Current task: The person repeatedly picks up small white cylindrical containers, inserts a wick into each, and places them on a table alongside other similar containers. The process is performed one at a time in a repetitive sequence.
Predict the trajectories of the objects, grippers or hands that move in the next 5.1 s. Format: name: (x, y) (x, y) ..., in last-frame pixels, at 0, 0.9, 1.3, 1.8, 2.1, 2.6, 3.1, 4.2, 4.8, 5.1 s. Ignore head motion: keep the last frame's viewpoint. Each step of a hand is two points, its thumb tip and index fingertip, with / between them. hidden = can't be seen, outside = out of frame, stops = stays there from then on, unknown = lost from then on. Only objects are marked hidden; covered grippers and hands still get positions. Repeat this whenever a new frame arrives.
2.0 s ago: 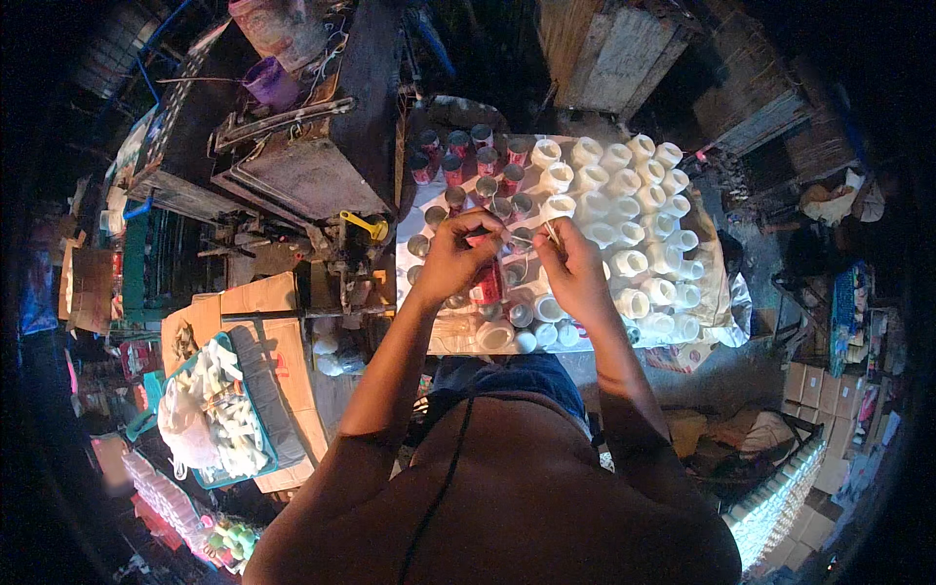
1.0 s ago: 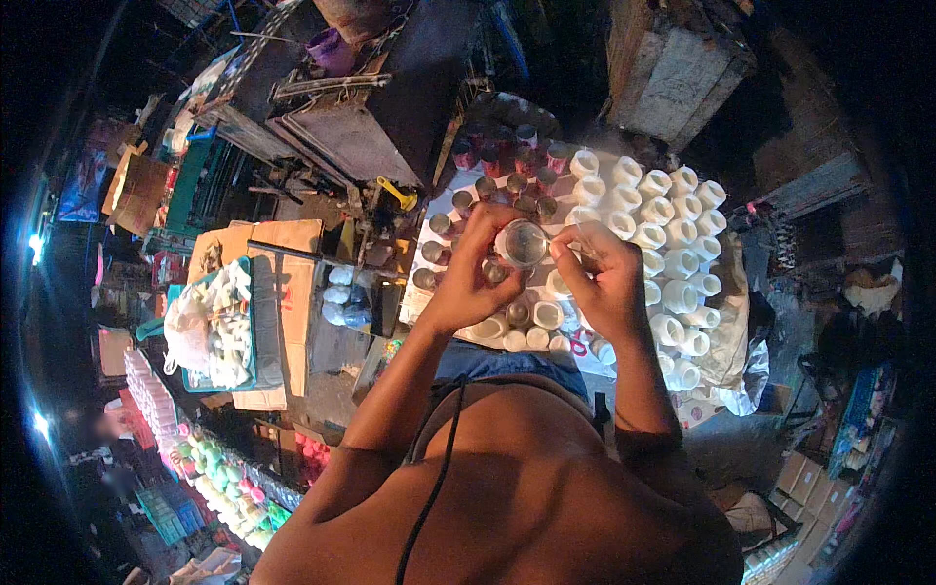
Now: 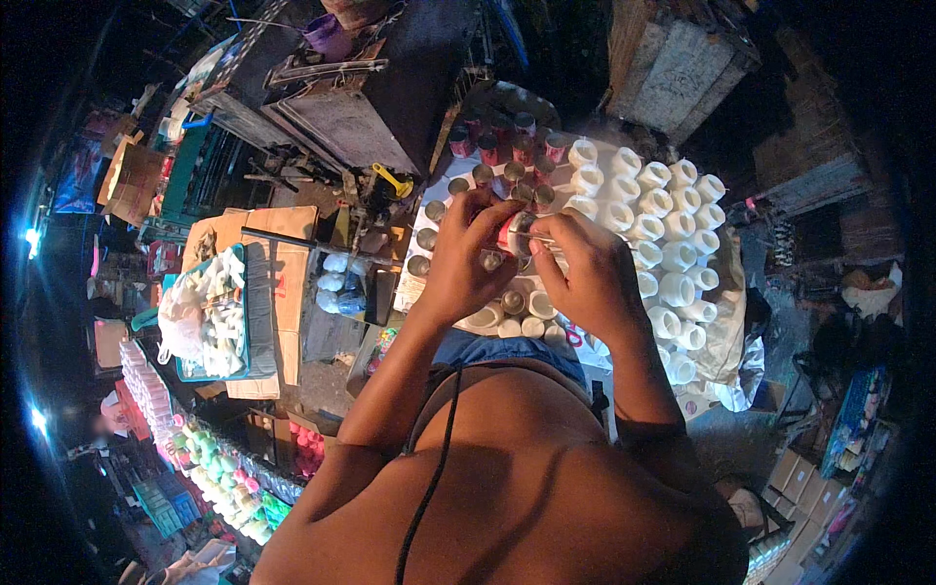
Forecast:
red tin can mold: (516, 234) (515, 228) (514, 225) (516, 227) (518, 233) (519, 229) (507, 221) (492, 222) (484, 232) (483, 246)
bunch of thin wick sticks: (553, 247) (552, 242) (555, 223) (545, 220) (561, 235) (573, 235) (560, 234) (580, 232) (503, 269) (495, 264)
left hand: (511, 261)/(517, 205) (515, 255)/(517, 201) (507, 255)/(507, 198) (513, 256)/(511, 199) (521, 253)/(517, 195) (530, 257)/(517, 206) (518, 247)/(503, 191) (518, 235)/(496, 206) (461, 204)/(486, 200) (465, 225)/(485, 221)
right hand: (541, 244)/(545, 232) (542, 232)/(542, 221) (541, 226)/(545, 219) (533, 222)/(546, 216) (527, 227)/(536, 221) (545, 227)/(554, 219) (533, 224)/(539, 212) (554, 231)/(564, 213) (495, 271)/(499, 252) (497, 254)/(512, 251)

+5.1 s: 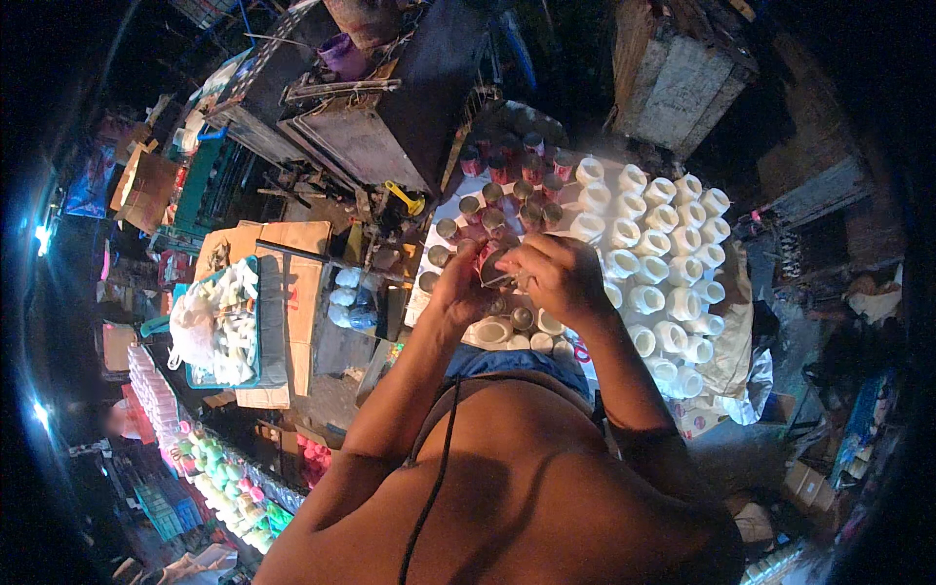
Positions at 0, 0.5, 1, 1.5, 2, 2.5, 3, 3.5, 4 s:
red tin can mold: (493, 262) (500, 275) (473, 245) (448, 224) (471, 177) (473, 185) stops
red tin can mold: (493, 195) (493, 195) (493, 195) (493, 195) (493, 195) (493, 195) (480, 207) (510, 255) (516, 269)
bunch of thin wick sticks: (505, 279) (522, 283) (497, 260) (480, 240) (494, 198) (502, 174) (523, 196) (565, 243) (602, 267)
left hand: (476, 242)/(495, 238) (476, 252)/(503, 255) (446, 235)/(467, 236) (442, 224)/(449, 222) (403, 262)/(410, 258) (390, 265)/(396, 262) (446, 227)/(468, 235) (547, 247)/(546, 240) (528, 225)/(533, 227)
right hand: (506, 270)/(521, 266) (501, 295)/(513, 244) (490, 268)/(477, 229) (471, 251)/(466, 214) (466, 187)/(489, 177) (504, 185)/(514, 176) (502, 209)/(509, 204) (571, 252)/(576, 248) (596, 265)/(597, 260)

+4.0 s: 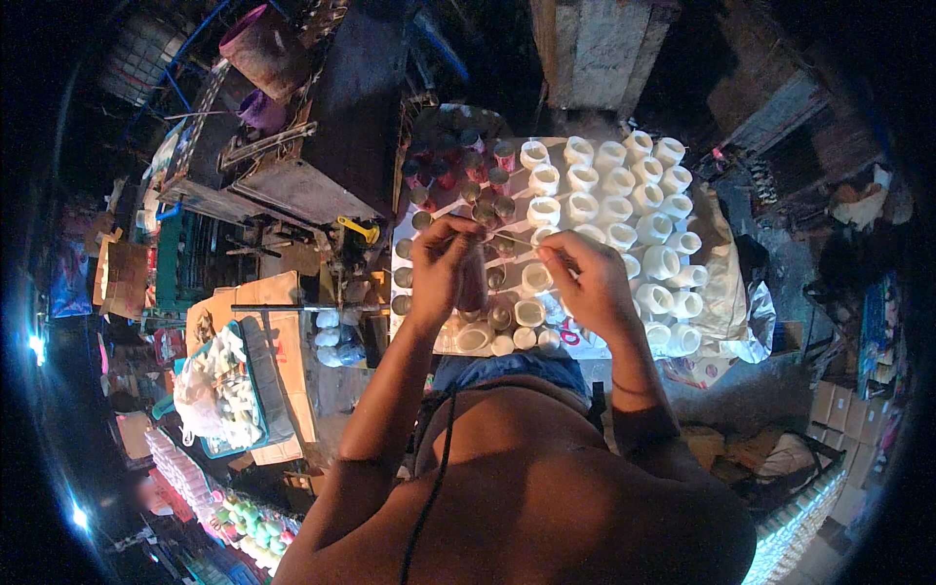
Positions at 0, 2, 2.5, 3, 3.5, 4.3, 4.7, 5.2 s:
red tin can mold: (469, 278) (430, 256) (443, 258) (451, 258) (454, 262) (460, 268) stops
bunch of thin wick sticks: (553, 254) (484, 267) (475, 269) (472, 263) (489, 255) (497, 271) (496, 261) (515, 252)
left hand: (469, 231)/(474, 233) (460, 266)/(372, 212) (462, 264)/(383, 216) (462, 267)/(394, 213) (466, 270)/(416, 214) (470, 274)/(449, 234) (471, 276)/(452, 232) (485, 281)/(458, 249)
right hand: (545, 255)/(546, 249) (470, 263)/(464, 253) (465, 268)/(467, 260) (467, 265)/(453, 243) (469, 257)/(482, 240) (486, 273)/(484, 261) (491, 266)/(474, 247) (493, 262)/(496, 245)

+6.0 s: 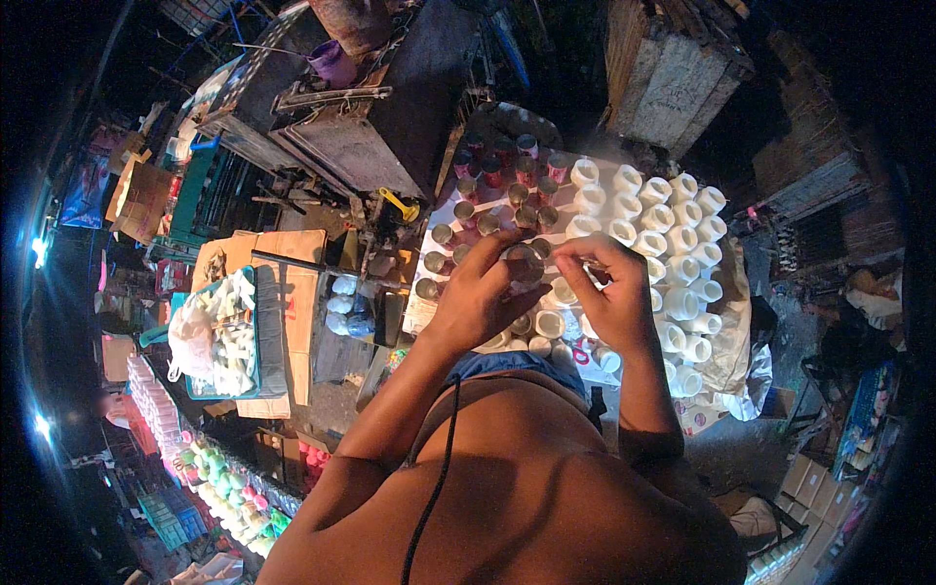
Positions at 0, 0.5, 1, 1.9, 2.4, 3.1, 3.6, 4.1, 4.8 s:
red tin can mold: (521, 269) (476, 258) (484, 272) (499, 264) (496, 186) (489, 195) stops
red tin can mold: (518, 196) (518, 196) (518, 196) (518, 196) (518, 196) (518, 196) (513, 185) (502, 259) (510, 303)
bunch of thin wick sticks: (591, 271) (545, 293) (505, 312) (523, 273) hidden hidden hidden hidden hidden
left hand: (536, 292)/(527, 258) (453, 219)/(472, 218) (468, 237)/(489, 234) (478, 243)/(506, 240) (424, 217)/(455, 215) (396, 257)/(408, 251) (429, 250)/(445, 253) (478, 222)/(482, 215) (525, 275)/(525, 269)
right hand: (563, 264)/(563, 254) (513, 323)/(527, 282) (501, 309)/(495, 296) (506, 284)/(504, 234) (494, 201)/(493, 172) (517, 186)/(525, 173) (528, 180)/(531, 177) (520, 263)/(546, 205) (547, 290)/(559, 229)

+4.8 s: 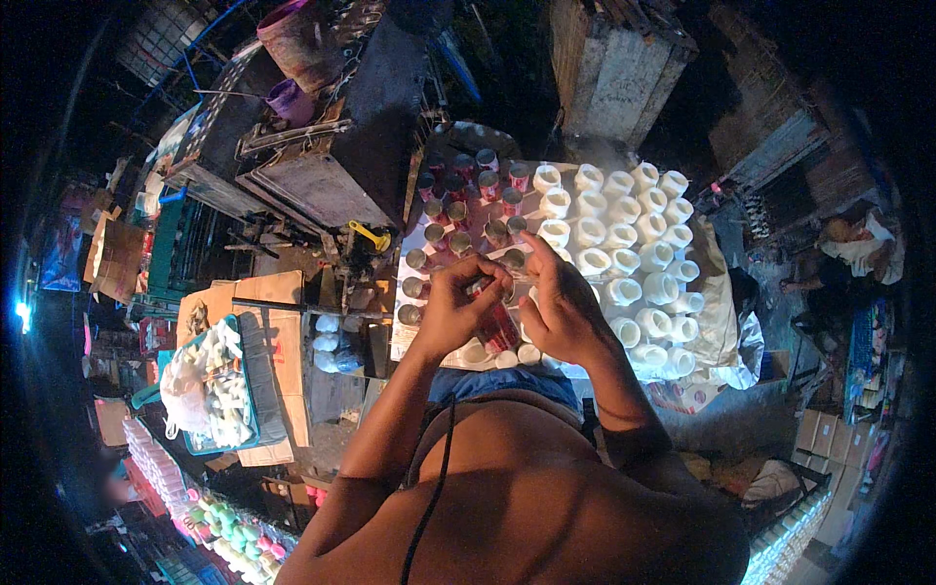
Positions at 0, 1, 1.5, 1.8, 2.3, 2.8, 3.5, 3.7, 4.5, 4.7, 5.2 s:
red tin can mold: (493, 314) (487, 293) (495, 294) (478, 276) (483, 280) (488, 285) (482, 297) (481, 295) (450, 300) (403, 292) (431, 290)
bunch of thin wick sticks: hidden (555, 251) (534, 284) (556, 271) (538, 281) (550, 286) (549, 290) (546, 290) (572, 285) (627, 258) (548, 283)
left hand: (503, 285)/(502, 280) (451, 248)/(474, 245) (506, 273)/(495, 237) (520, 305)/(485, 239) (504, 295)/(486, 246) (510, 297)/(492, 253) (509, 291)/(505, 291) (503, 292)/(500, 293) (471, 294)/(469, 289) (432, 284)/(429, 281) (455, 281)/(452, 278)
right hand: (527, 295)/(530, 235) (533, 255)/(536, 252) (516, 278)/(528, 266) (542, 272)/(547, 255) (517, 281)/(521, 266) (524, 290)/(528, 279) (523, 292)/(521, 276) (524, 294)/(525, 278) (550, 282)/(558, 279) (596, 262)/(599, 257) (547, 226)/(528, 231)

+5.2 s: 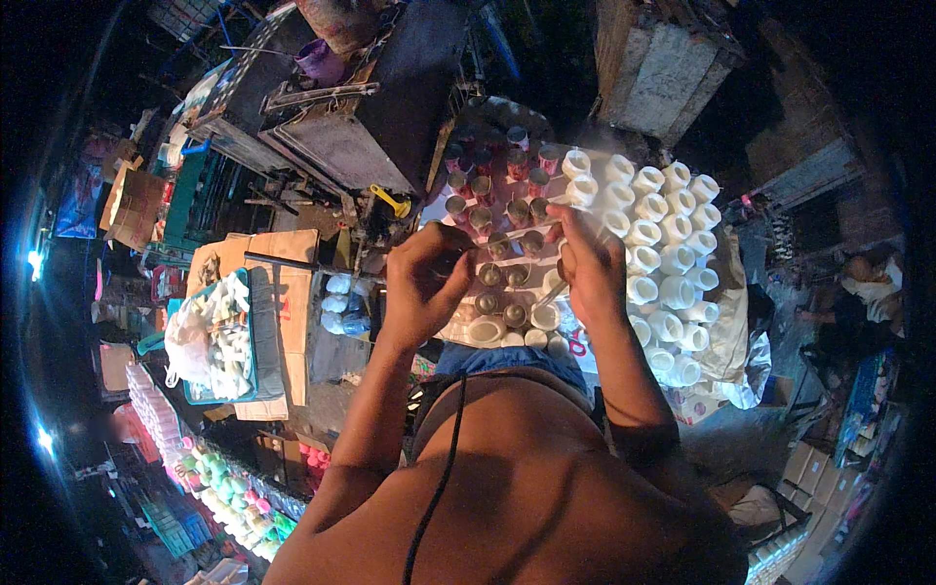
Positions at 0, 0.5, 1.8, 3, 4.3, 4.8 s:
red tin can mold: (443, 263) (480, 260) (482, 257) (495, 275) (492, 263) (490, 266)
bunch of thin wick sticks: (565, 271) (555, 263) (561, 262) (537, 292) (546, 275) (545, 289)
left hand: (468, 256)/(466, 253) (510, 257)/(502, 242) (506, 281)/(436, 205) (506, 285)/(445, 203) (502, 282)/(454, 200) (502, 286)/(461, 206)
right hand: (571, 212)/(550, 215) (543, 257)/(542, 247) (543, 259)/(546, 249) (534, 282)/(531, 268) (528, 263)/(528, 254) (521, 272)/(519, 261)

